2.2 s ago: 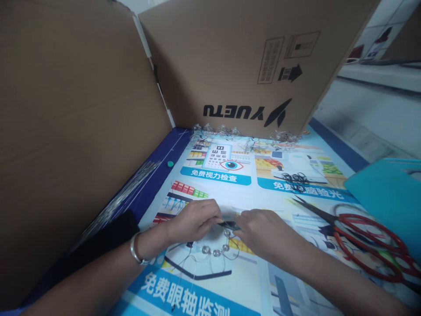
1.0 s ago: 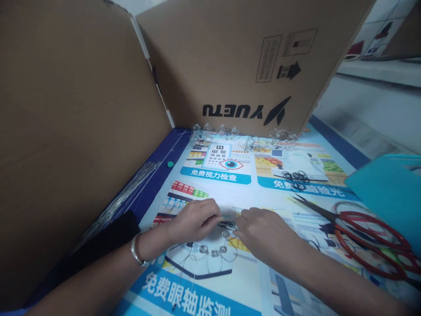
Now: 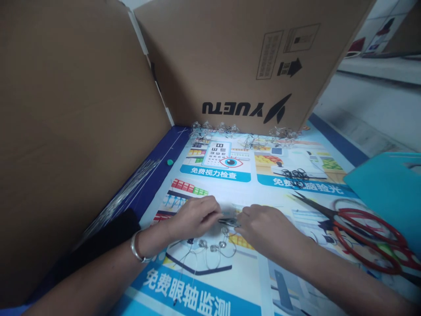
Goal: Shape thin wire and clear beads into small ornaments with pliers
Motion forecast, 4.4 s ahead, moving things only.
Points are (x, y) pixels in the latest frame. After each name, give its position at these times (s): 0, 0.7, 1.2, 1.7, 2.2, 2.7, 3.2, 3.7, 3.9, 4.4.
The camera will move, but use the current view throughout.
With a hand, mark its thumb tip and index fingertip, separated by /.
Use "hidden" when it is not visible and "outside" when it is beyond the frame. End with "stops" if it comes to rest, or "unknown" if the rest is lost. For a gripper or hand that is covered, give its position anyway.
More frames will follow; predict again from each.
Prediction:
small dark pliers: (234, 223) (241, 234) (245, 238) (247, 240) (249, 236) (252, 229) (240, 245) (240, 244) stops
looped wire ornament with clear beads: (216, 241) (215, 242) (225, 250) (225, 252) (222, 251) (218, 246) (218, 249) (217, 248) (217, 246) (218, 244)
left hand: (219, 215)/(216, 219) (219, 213)/(217, 218) (226, 217)/(224, 222) (231, 223)/(229, 226) (234, 227)/(228, 229) (221, 212)/(218, 218) (223, 220)/(218, 224) (222, 222)/(219, 225) (218, 214)/(219, 220) (222, 216)/(220, 222)
right hand: (242, 224)/(246, 227) (260, 236)/(259, 246) (256, 240)/(259, 245) (253, 241)/(260, 245) (256, 238)/(262, 242) (255, 234)/(259, 228) (248, 250)/(245, 242) (248, 250)/(247, 243) (249, 249)/(245, 241) (251, 251)/(250, 242)

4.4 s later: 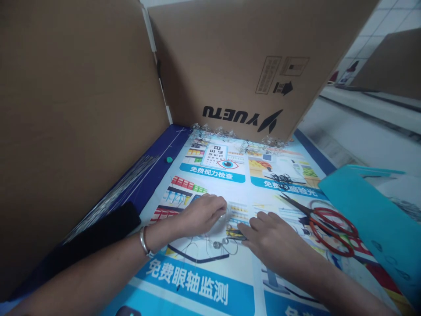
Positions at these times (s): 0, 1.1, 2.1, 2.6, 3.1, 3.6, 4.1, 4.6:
small dark pliers: (239, 234) (238, 216) (236, 212) (233, 213) (234, 212) (232, 214) (233, 212) (238, 209)
looped wire ornament with clear beads: (218, 235) (219, 230) (218, 228) (216, 228) (215, 227) (213, 231) (214, 227) (215, 224)
left hand: (223, 211)/(221, 216) (218, 204)/(216, 207) (219, 203)/(218, 208) (216, 202)/(216, 206) (219, 195)/(219, 203) (217, 200)/(218, 206) (216, 196)/(218, 203) (215, 196)/(218, 202)
right hand: (245, 242)/(245, 234) (250, 216)/(243, 215) (244, 213)/(244, 215) (243, 213)/(236, 210) (244, 211)/(234, 207) (241, 214)/(232, 209) (241, 213)/(233, 208) (242, 212)/(239, 205)

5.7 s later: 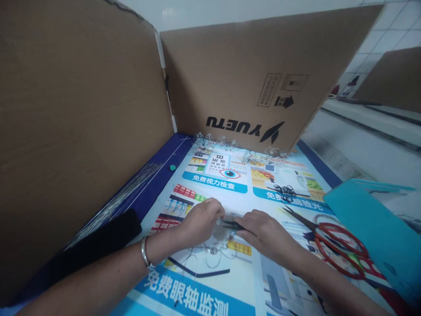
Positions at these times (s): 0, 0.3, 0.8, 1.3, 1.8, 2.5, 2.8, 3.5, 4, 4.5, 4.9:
small dark pliers: (237, 226) (236, 228) (237, 226) (237, 226) (236, 227) (237, 227) (240, 223) (244, 220) (242, 223) stops
looped wire ornament with clear beads: (216, 240) (217, 240) (217, 237) (217, 237) (216, 239) (217, 239) (220, 235) (226, 233) stops
left hand: (216, 212)/(221, 218) (216, 215)/(222, 219) (215, 217)/(224, 219) (216, 216)/(224, 219) (214, 218)/(224, 223) (213, 220)/(225, 224) (217, 213)/(223, 216) (218, 214)/(221, 220) (217, 216)/(223, 221) stops
right hand: (239, 231)/(234, 226) (237, 233)/(232, 227) (238, 232)/(233, 228) (238, 231)/(232, 224) (237, 232)/(233, 228) (237, 232)/(231, 228) (239, 228)/(233, 222) (243, 225)/(242, 218) (241, 227)/(243, 225) stops

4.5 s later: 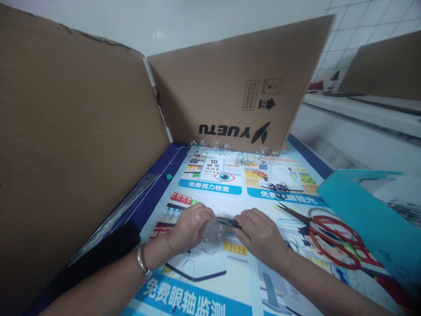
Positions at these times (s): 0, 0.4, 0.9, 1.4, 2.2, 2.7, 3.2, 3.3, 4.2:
right hand: (235, 226)/(235, 223) (235, 226)/(235, 224) (233, 229)/(235, 228) (233, 229)/(235, 228) (233, 230)/(235, 229) (233, 229)/(236, 231) (235, 226)/(240, 228) (235, 227)/(239, 228) (235, 231)/(239, 233)

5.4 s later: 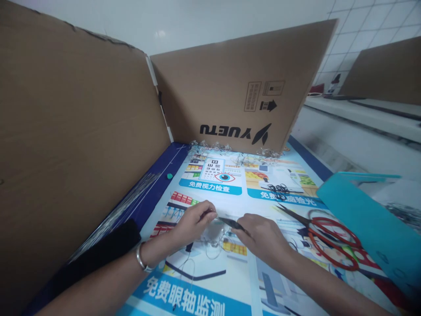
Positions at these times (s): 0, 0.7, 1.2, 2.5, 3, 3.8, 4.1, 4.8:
looped wire ornament with clear beads: (215, 235) (215, 237) (215, 235) (213, 235) (213, 236) (211, 241) stops
right hand: (235, 228)/(241, 233) (237, 227)/(243, 235) (237, 227)/(244, 236) (236, 223)/(237, 222) (236, 225)/(238, 220) (233, 234)/(240, 240) (233, 235)/(240, 241) (232, 235)/(236, 241)

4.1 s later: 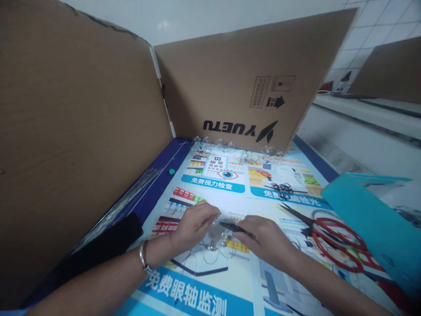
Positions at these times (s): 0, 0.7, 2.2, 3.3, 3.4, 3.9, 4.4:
small dark pliers: (235, 228) (234, 230) (235, 229) (237, 228) (237, 228) (240, 227) (241, 221)
looped wire ornament with clear beads: (214, 238) (214, 240) (214, 236) (214, 238) (214, 238) (215, 232) (217, 225)
left hand: (215, 216)/(221, 218) (215, 218)/(221, 221) (215, 218)/(221, 220) (211, 208)/(211, 222) (213, 209)/(214, 223) (214, 209)/(217, 215) (211, 210)/(211, 213)
right hand: (236, 233)/(243, 239) (235, 233)/(239, 238) (237, 236)/(239, 233) (239, 232)/(248, 241) (240, 233)/(249, 241) (241, 229)/(254, 242) (241, 223)/(253, 236)

